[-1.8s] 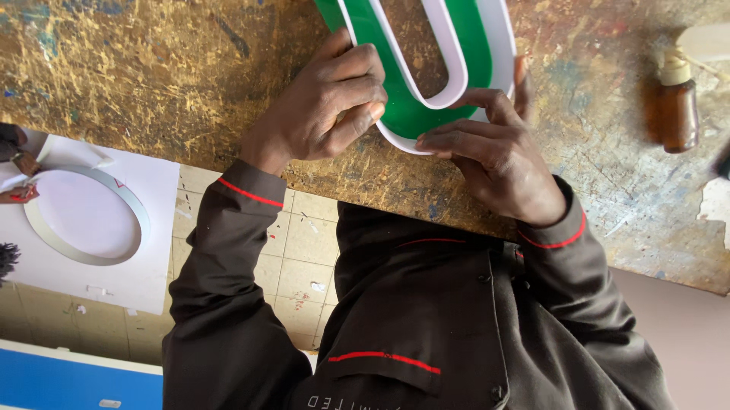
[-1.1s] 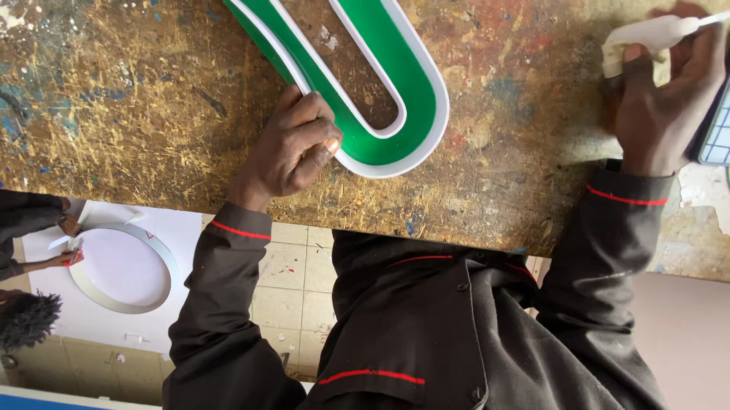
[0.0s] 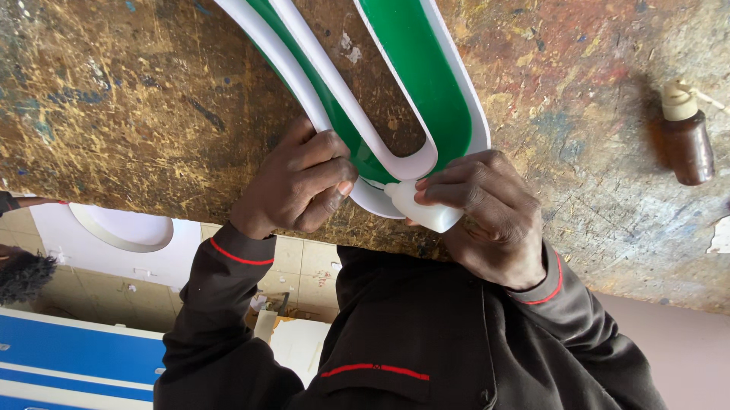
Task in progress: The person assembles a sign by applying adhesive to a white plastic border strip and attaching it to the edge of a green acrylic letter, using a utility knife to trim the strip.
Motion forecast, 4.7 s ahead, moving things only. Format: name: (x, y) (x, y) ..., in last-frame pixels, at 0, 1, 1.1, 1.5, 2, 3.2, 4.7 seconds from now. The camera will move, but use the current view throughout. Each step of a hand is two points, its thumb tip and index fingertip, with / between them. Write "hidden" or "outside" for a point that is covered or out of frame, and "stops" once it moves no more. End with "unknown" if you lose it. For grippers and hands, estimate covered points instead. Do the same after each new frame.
green acrylic letter with white border: (394, 91) (392, 100) (392, 101) (393, 103) (390, 104) (396, 163) (409, 99)
long white plastic strip: (294, 77) (297, 84) (298, 85) (299, 85) (299, 84) (301, 135) (139, 126)
white squeeze glue bottle: (425, 205) (427, 202) (429, 203) (438, 203) (449, 199) hidden hidden
left hand: (340, 177)/(344, 185) (344, 179)/(341, 184) (344, 178)/(339, 184) (338, 180)/(339, 186) (344, 175)/(338, 182) (343, 224)/(339, 198) (471, 255)/(462, 252)
right hand: (433, 202)/(420, 198) (406, 209)/(418, 195) (408, 207)/(420, 193) (440, 199)/(429, 194) (423, 213)/(436, 186) (497, 187)/(525, 143) outside

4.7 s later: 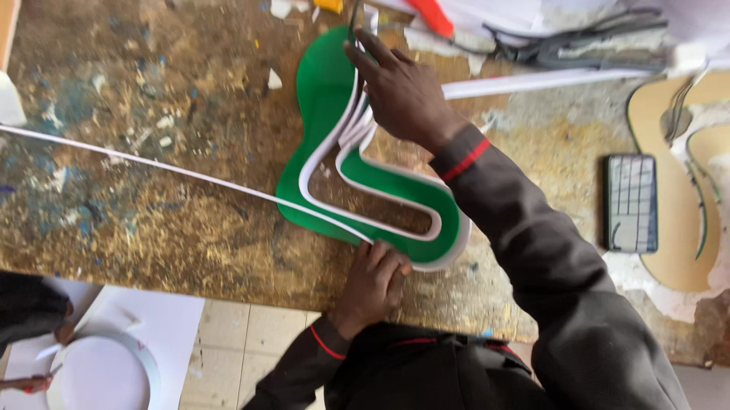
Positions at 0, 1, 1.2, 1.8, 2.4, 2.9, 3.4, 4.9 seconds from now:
green acrylic letter with white border: (348, 171) (380, 161) (383, 165) (390, 176) (389, 196) (389, 196) (389, 193) (377, 161)
long white plastic strip: (217, 182) (290, 185) (298, 191) (299, 189) (310, 192) (317, 194) (318, 193) (311, 184)
left hand: (405, 266)/(403, 272) (430, 248)/(429, 254) (430, 249)/(428, 254) (385, 226)/(393, 234) (411, 236)/(412, 239) (412, 231)/(409, 243) (408, 232)/(408, 244) (408, 240)/(419, 242)
right hand: (371, 87)/(347, 43) (460, 235)/(457, 230) (440, 246)/(441, 240) (440, 243)/(443, 242) (442, 245)/(439, 240) (441, 243)/(440, 240) (439, 244)/(439, 240) (521, 156)/(535, 143)

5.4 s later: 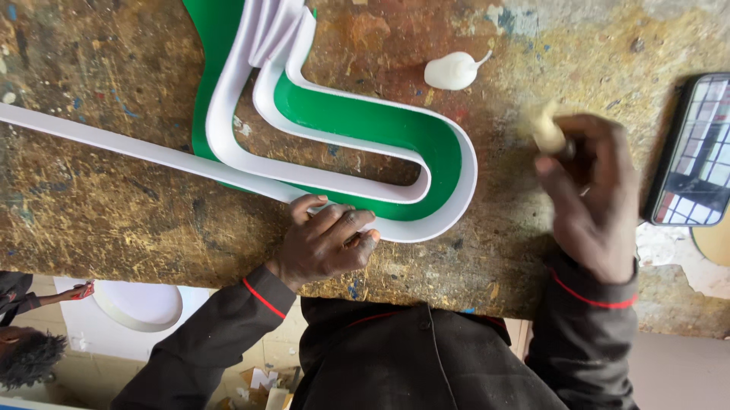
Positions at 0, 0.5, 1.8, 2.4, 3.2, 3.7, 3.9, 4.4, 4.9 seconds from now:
green acrylic letter with white border: (308, 114) (304, 111) (308, 112) (315, 122) (324, 152) (313, 139) (310, 123) (316, 120) (309, 115)
long white plastic strip: (188, 163) (172, 161) (214, 168) (207, 171) (199, 176) (183, 185) (195, 180) (232, 177) (209, 168)
white squeeze glue bottle: (452, 71) (452, 71) (506, 84) (435, 222) (418, 231) (457, 226) (453, 204) (469, 216) (416, 204)
brown spray bottle: (561, 142) (482, 258) (657, 78) stops
left hand: (361, 228)/(373, 239) (374, 234)/(371, 245) (376, 234)/(377, 237) (365, 227)/(371, 235) (362, 213)/(360, 232) (366, 230)/(363, 244) (363, 231)/(362, 240) (370, 238)/(372, 237) (369, 244)/(368, 234)
right hand: (540, 161)/(559, 131) (483, 262)/(469, 245) (500, 98)/(501, 44) (407, 235)/(410, 210) (420, 244)/(400, 232) (429, 267)/(445, 214) (436, 232)/(442, 168) (459, 235)/(461, 195) (409, 209)/(404, 191)

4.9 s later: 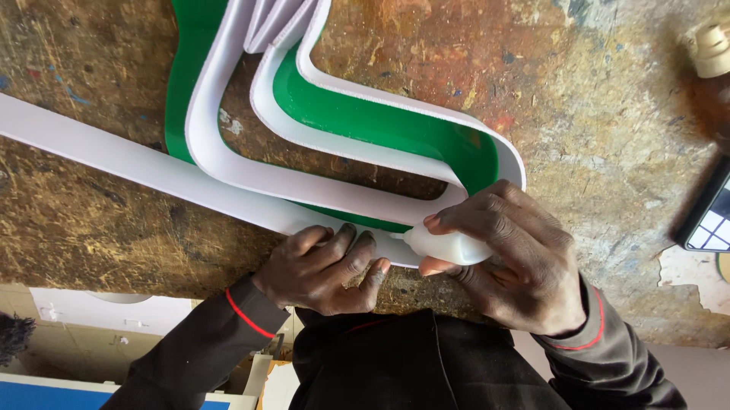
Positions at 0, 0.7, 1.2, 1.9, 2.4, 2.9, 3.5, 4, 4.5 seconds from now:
green acrylic letter with white border: (314, 114) (317, 113) (311, 109) (320, 122) (328, 124) (322, 136) (337, 128) (337, 143) (342, 151)
long white plastic strip: (188, 182) (192, 187) (181, 185) (166, 196) (147, 204) (114, 229) (148, 195) (155, 202) (156, 202)
white squeeze glue bottle: (448, 241) (455, 238) (481, 236) (584, 134) (587, 100) stops
left hand: (382, 270)/(384, 264) (383, 269)/(386, 265) (384, 266)/(383, 264) (379, 251)/(382, 267) (387, 232)/(382, 251) (396, 251)/(387, 265) (343, 224)/(347, 236) (350, 229)/(343, 248) (345, 232)/(348, 247)
right hand: (440, 248)/(438, 230) (443, 241)/(443, 225) (459, 252)/(465, 222) (551, 154)/(600, 107) (575, 201)/(685, 198) (406, 248)/(423, 247) (418, 240)/(429, 244) (413, 239)/(429, 249) (419, 239)/(431, 251)

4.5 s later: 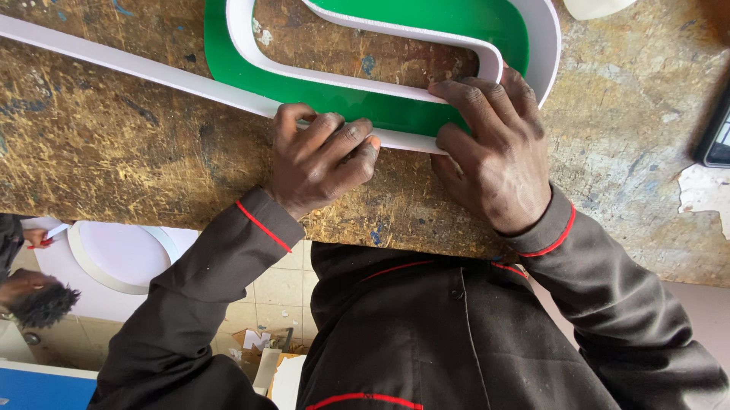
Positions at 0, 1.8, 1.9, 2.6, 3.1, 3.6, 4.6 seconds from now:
green acrylic letter with white border: (371, 46) (376, 40) (369, 25) (350, 9) (352, 12) (354, 6) (359, 13)
long white plastic strip: (200, 85) (227, 91) (220, 90) (209, 78) (215, 80) (221, 79) (183, 78)
brown spray bottle: hidden hidden outside (506, 179) (493, 182) (612, 111) (678, 74)
left hand: (371, 138)/(375, 148) (383, 135)/(385, 150) (382, 139)/(384, 150) (388, 151)/(383, 157) (392, 153)/(389, 148) (390, 150)/(390, 145) (389, 136)/(386, 145)
right hand: (443, 141)/(455, 148) outside/(727, 31) outside/(723, 2) (528, 168)/(467, 179) (488, 160)/(476, 184) (658, 73)/(590, 100) (430, 146)/(455, 133)

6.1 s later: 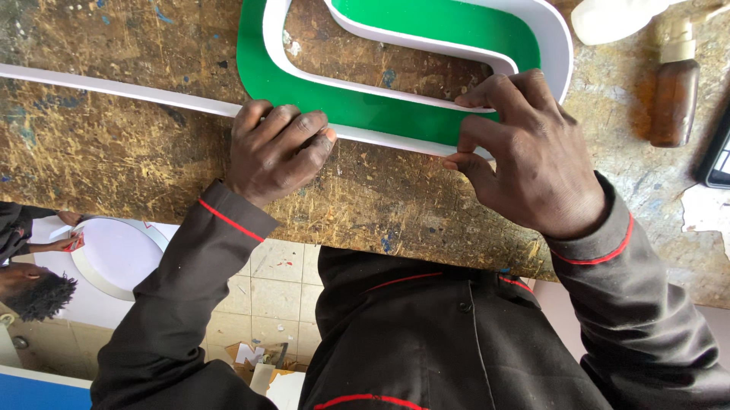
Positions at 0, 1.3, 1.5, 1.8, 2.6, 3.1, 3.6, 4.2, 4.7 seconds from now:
green acrylic letter with white border: (388, 51) (383, 41) (384, 31) (378, 17) (364, 24) stops
long white plastic strip: (194, 102) (185, 108) (196, 105) (196, 102) (202, 93) (194, 82) (191, 83) (196, 85) (203, 84)
white squeeze glue bottle: (614, 16) (614, 16) (614, 16) (614, 16) (501, 119) (430, 104) (410, 105) (411, 107) (443, 113)
left hand: (336, 129)/(329, 139) (332, 128)/(324, 146) (335, 120)/(320, 143) (331, 125)/(317, 141) (326, 139)/(321, 138) (307, 130)/(306, 130) (302, 128)/(303, 127) (306, 130)/(305, 126) (309, 126)/(306, 127)
right hand: (451, 157)/(470, 145) (481, 145)/(485, 128) (619, 143)/(611, 136) (600, 55)/outside (494, 114)/(505, 82) (395, 95)/(423, 64) (374, 95)/(401, 71) (377, 99)/(403, 72) (408, 99)/(435, 79)

